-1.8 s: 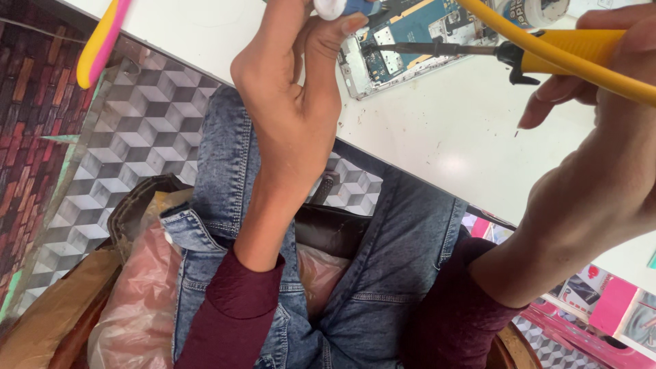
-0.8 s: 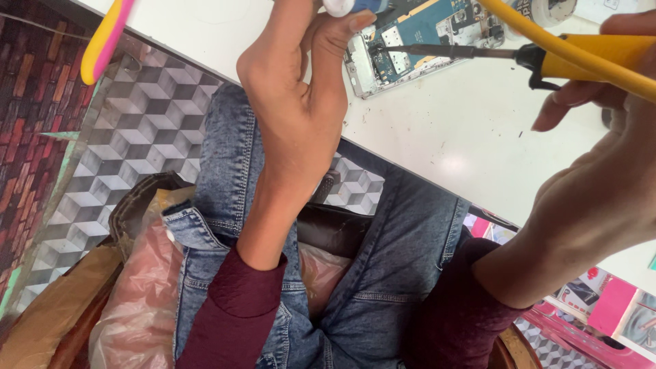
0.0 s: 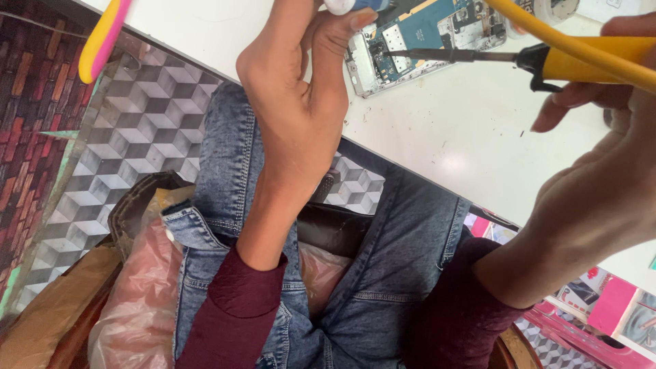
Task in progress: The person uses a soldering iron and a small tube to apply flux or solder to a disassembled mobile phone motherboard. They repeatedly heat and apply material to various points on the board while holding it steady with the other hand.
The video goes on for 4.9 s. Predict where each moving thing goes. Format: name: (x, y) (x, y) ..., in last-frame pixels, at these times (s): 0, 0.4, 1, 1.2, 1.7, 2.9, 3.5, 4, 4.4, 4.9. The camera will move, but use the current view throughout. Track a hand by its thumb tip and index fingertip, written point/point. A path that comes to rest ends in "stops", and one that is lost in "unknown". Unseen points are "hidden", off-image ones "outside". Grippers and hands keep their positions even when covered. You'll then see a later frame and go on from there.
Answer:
yellow soldering iron: (586, 58) (644, 50) outside outside (640, 22) (635, 19) (632, 18) hidden hidden hidden
slim blue tool with white cap: (359, 3) (358, 0) (359, 3) (356, 3) (378, 21) (359, 12) (362, 9) (368, 11) (359, 10) (362, 11)
left hand: (343, 12)/outside (352, 12)/outside (361, 16)/outside (357, 16)/outside (372, 26)/(377, 1) (348, 22)/outside (351, 40)/outside (360, 35)/(370, 1) (353, 30)/outside (357, 31)/outside
right hand: (623, 114)/(562, 83) (648, 130)/(590, 98) outside/(597, 91) (655, 118)/(596, 95) (651, 114)/(602, 93) (655, 84)/(589, 105) (654, 84)/(609, 60) outside/(600, 66) (651, 85)/(589, 80) (653, 82)/(592, 75)

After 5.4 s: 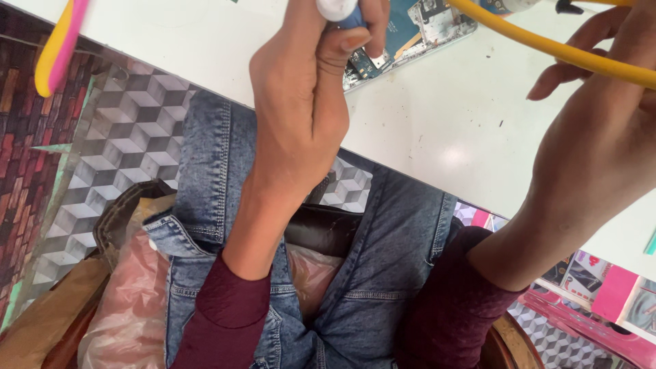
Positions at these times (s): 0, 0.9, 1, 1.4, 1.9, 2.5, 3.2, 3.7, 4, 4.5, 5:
yellow soldering iron: (600, 2) outside outside outside outside outside outside hidden outside outside outside
slim blue tool with white cap: (348, 17) (324, 14) (326, 19) (331, 35) (320, 43) (340, 85) (305, 80) (295, 64) (300, 60) (295, 60) (300, 57)
left hand: (349, 23)/(362, 13) (331, 13)/(342, 21) (336, 19)/(345, 30) (334, 22)/(349, 33) (326, 32)/(333, 35) (340, 77)/(358, 55) (312, 56)/(322, 50) (300, 49)/(315, 39) (309, 43)/(320, 34) (306, 41)/(315, 38) (309, 36)/(321, 35)
right hand: (630, 66)/(585, 29) (638, 62)/(607, 10) (647, 52)/(607, 13) outside outside outside outside unknown

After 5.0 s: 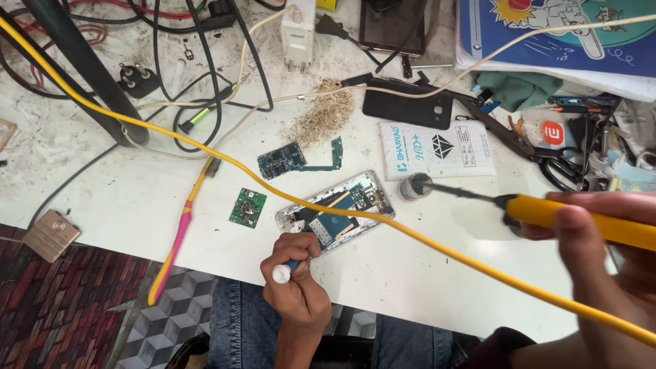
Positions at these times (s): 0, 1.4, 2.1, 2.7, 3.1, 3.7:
yellow soldering iron: (541, 212) (436, 187) (435, 185) (446, 182) (450, 182) (441, 185)
right hand: (555, 201)/(571, 191) (433, 179)/(449, 169) (436, 189)/(445, 172) (453, 178)/(469, 172) (454, 178)/(472, 171) (446, 180)/(463, 176)

